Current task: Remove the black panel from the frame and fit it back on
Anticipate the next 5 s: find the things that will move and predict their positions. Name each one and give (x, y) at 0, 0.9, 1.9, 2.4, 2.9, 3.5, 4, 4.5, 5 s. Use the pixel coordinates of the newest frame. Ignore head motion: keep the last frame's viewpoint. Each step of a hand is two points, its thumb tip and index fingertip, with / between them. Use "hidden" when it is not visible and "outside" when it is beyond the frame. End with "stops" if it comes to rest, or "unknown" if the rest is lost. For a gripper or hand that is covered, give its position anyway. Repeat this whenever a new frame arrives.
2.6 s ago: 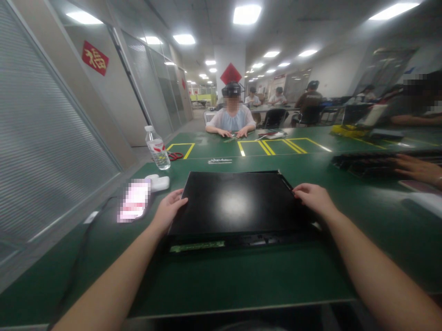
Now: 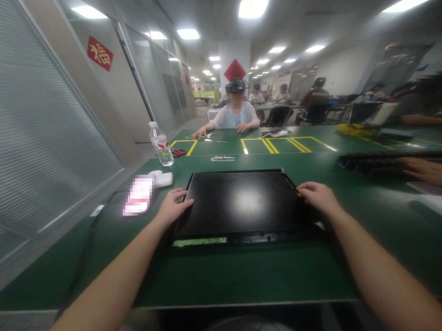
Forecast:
left hand: (193, 200)/(190, 195) (193, 202)/(190, 197) (193, 202)/(191, 196) (193, 202)/(191, 197) (193, 202)/(191, 196) (193, 203)/(191, 195) (200, 224)/(202, 217) (201, 236)/(197, 230) (201, 235)/(196, 231)

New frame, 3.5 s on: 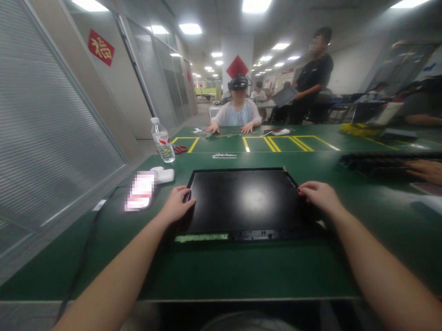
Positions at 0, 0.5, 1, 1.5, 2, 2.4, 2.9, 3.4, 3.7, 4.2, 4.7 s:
left hand: (194, 199)/(192, 192) (201, 220)/(203, 213) (203, 232)/(198, 226) (202, 232)/(198, 227) (203, 231)/(198, 227) (203, 232)/(197, 228) (203, 231)/(198, 229) (205, 225)/(200, 223) (190, 196)/(187, 194) (186, 198)/(186, 194) (186, 194)/(190, 189)

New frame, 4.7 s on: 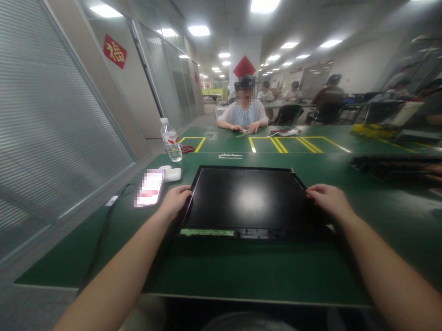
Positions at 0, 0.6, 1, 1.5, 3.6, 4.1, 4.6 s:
thin black rectangular panel: (251, 195) (250, 193) (251, 193) (252, 195) (255, 180) (289, 173) (354, 172)
left hand: (193, 192)/(197, 188) (194, 189)/(192, 182) (198, 186)/(194, 180) (196, 190)/(200, 185) (189, 176)/(193, 176) (198, 192)/(199, 189) (197, 198)/(200, 193)
right hand: (310, 193)/(306, 194) (310, 193)/(306, 193) (310, 193)/(306, 193) (310, 194)/(306, 194) (320, 181)/(313, 177) (339, 182)/(343, 179) (365, 184)/(380, 184)

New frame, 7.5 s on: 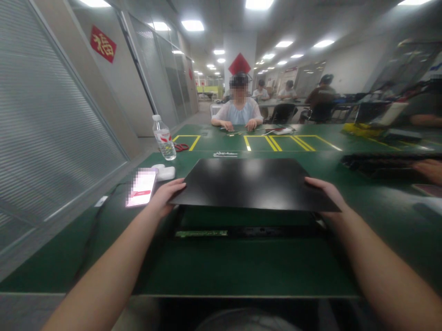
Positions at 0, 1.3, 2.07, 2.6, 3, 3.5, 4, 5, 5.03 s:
thin black rectangular panel: (251, 180) (243, 185) (243, 188) stops
left hand: (188, 186)/(189, 180) (189, 188)/(185, 182) (190, 189)/(185, 184) (190, 190)/(187, 184) (191, 192)/(190, 185) (195, 191)/(194, 185) stops

